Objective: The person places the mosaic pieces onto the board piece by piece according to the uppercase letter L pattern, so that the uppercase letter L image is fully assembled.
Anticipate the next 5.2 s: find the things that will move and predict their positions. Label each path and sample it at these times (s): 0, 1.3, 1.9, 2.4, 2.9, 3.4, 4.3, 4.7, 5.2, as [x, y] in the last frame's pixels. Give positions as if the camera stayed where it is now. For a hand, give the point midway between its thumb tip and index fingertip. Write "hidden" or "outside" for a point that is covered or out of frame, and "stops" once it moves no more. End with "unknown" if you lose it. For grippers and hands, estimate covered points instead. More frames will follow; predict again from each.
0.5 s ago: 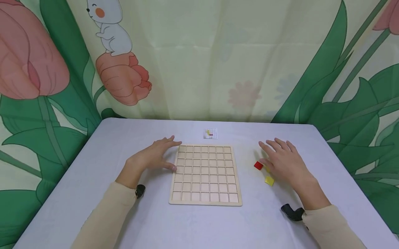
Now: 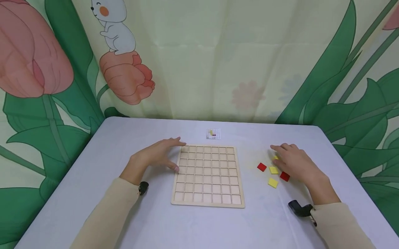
yellow square mosaic tile: [276, 158] [278, 160] [267, 153] [254, 148] [236, 148] [220, 148] [203, 153] [199, 153] [199, 155]
right hand: [274, 157] [279, 163] [269, 157] [256, 150] [237, 149] [221, 149] [204, 154] [200, 155] [201, 157]

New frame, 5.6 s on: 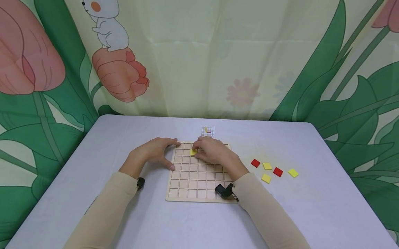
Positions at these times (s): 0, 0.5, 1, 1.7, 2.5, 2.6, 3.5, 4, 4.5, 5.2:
yellow square mosaic tile: [266, 178] [266, 178] [266, 178] [266, 178] [266, 178] [266, 178] [265, 177] [265, 166] [255, 155] [238, 148]
right hand: [195, 154] [199, 153] [218, 153] [250, 158] [265, 169] [266, 172] [267, 181] [265, 167] [257, 158] [239, 150]

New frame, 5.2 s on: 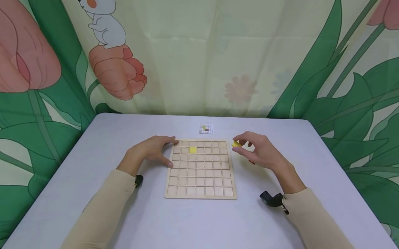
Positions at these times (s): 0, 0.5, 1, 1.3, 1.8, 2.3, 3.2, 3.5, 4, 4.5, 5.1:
yellow square mosaic tile: [236, 145] [225, 143] [210, 145] [203, 146] [194, 151] [192, 156] stops
right hand: [237, 147] [225, 144] [210, 146] [203, 147] [195, 153] [193, 158] [194, 158] [199, 156] [220, 153] [238, 147] [255, 149]

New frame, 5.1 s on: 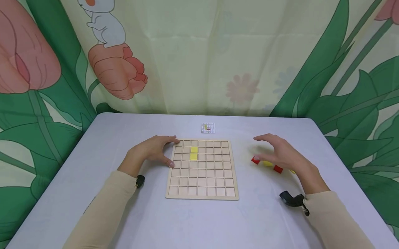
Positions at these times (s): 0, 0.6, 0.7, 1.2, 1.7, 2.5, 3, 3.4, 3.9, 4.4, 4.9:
yellow square mosaic tile: [267, 163] [267, 163] [267, 163] [266, 163] [260, 155] [243, 145] [227, 142] [214, 143] [202, 147] [193, 158] [193, 163]
right hand: [257, 149] [268, 157] [270, 158] [268, 162] [263, 154] [244, 144] [229, 141] [215, 142] [203, 146] [194, 157] [191, 163]

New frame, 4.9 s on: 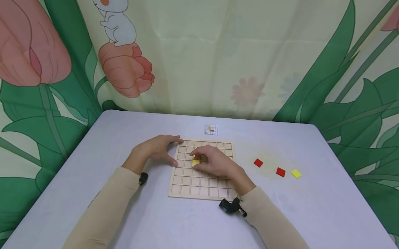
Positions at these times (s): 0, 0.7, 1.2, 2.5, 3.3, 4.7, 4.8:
right hand: [194, 162] [195, 163] [200, 163] [249, 165] [276, 169] [296, 176] [296, 176]

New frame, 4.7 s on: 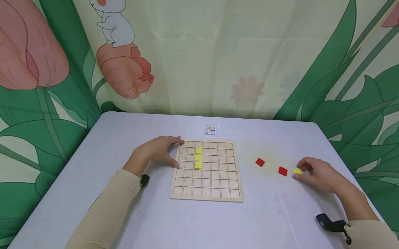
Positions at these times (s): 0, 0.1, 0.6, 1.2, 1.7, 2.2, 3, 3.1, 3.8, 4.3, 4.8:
yellow square mosaic tile: [297, 171] [297, 171] [295, 171] [291, 161] [282, 151] [265, 147] [244, 146] [241, 146] [222, 148] [212, 158] [201, 168]
right hand: [298, 174] [298, 175] [295, 174] [291, 164] [281, 155] [265, 148] [243, 146] [241, 147] [221, 149] [211, 158] [200, 169]

